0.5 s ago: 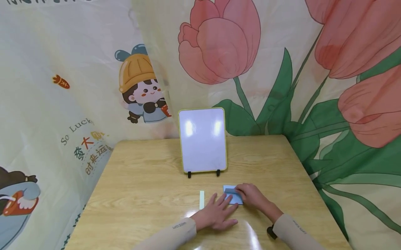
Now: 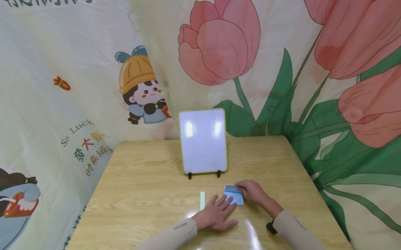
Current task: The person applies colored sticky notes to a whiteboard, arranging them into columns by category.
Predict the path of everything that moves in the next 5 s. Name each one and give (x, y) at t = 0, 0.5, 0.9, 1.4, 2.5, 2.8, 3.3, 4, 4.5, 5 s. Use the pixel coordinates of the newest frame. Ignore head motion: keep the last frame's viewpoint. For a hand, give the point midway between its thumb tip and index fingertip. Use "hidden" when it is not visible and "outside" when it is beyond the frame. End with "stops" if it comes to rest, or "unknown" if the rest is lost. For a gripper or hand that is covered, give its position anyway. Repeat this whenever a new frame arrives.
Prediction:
blue square sticky note: (232, 189) (233, 186) (233, 185) (233, 184) (233, 182) (233, 182) (234, 180) (239, 171) (240, 169) (240, 165)
right hand: (236, 188) (236, 184) (235, 182) (234, 180) (236, 177) (236, 176) (237, 175) (244, 169) (246, 167) (247, 163)

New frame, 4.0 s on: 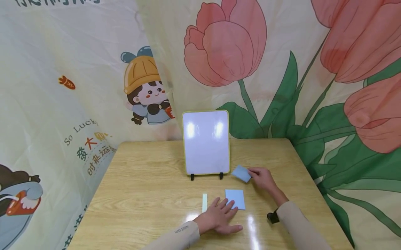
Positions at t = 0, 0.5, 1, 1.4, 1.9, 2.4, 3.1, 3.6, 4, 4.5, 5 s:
blue square sticky note: (242, 174) (243, 171) (244, 167) (243, 158) (234, 142) (222, 135) (209, 129) (198, 125) (194, 122) (194, 127) (194, 127)
right hand: (247, 171) (249, 170) (250, 165) (249, 156) (239, 140) (226, 132) (213, 127) (202, 122) (199, 121) (197, 128) (196, 130)

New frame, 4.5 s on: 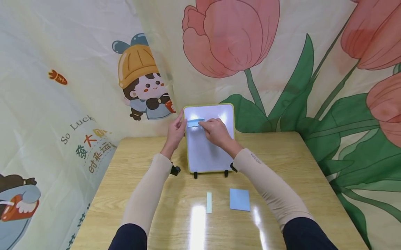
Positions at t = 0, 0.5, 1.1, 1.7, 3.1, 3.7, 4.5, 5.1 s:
right hand: (199, 125) (198, 126) (199, 128) (197, 130) (191, 133) (198, 132) (189, 133) (195, 132)

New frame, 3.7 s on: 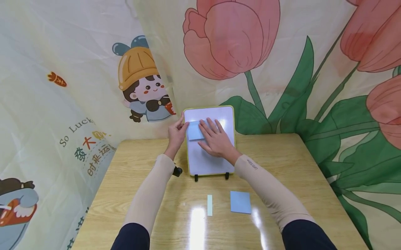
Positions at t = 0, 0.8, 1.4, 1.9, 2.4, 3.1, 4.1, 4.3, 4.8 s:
left hand: (184, 117) (184, 117) (185, 117) (184, 117) (183, 119) (175, 146) (177, 172) unknown
right hand: (198, 134) (190, 135) (196, 134) (201, 134) (204, 140) (243, 148) (272, 168) stops

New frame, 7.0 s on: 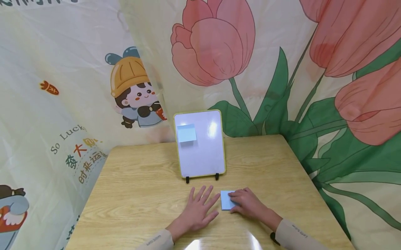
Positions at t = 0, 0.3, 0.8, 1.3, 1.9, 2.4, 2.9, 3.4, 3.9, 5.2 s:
blue square sticky note: (229, 200) (230, 197) (230, 191) (231, 190) (229, 190) (230, 188) (230, 186) (230, 185) (230, 184) (232, 179)
left hand: (217, 204) (219, 206) (226, 219) (232, 213) (233, 213) unknown
right hand: (228, 207) (230, 202) (232, 194) (232, 192) (230, 190) (233, 186) (232, 183) (233, 181) (233, 180) (237, 175)

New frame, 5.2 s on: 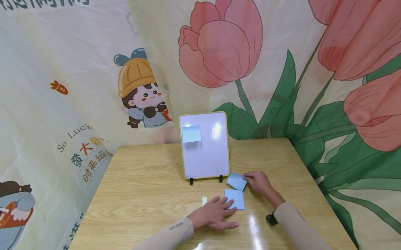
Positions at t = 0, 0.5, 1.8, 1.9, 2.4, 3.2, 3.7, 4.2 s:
blue square sticky note: (237, 182) (240, 178) (238, 165) (236, 162) (217, 154) (196, 148) (192, 147) (192, 150)
left hand: (236, 218) (236, 218) (235, 216) (235, 215) (223, 203) (175, 141) (179, 140) (181, 141)
right hand: (242, 178) (245, 176) (242, 163) (241, 161) (221, 152) (202, 148) (197, 148) (196, 154)

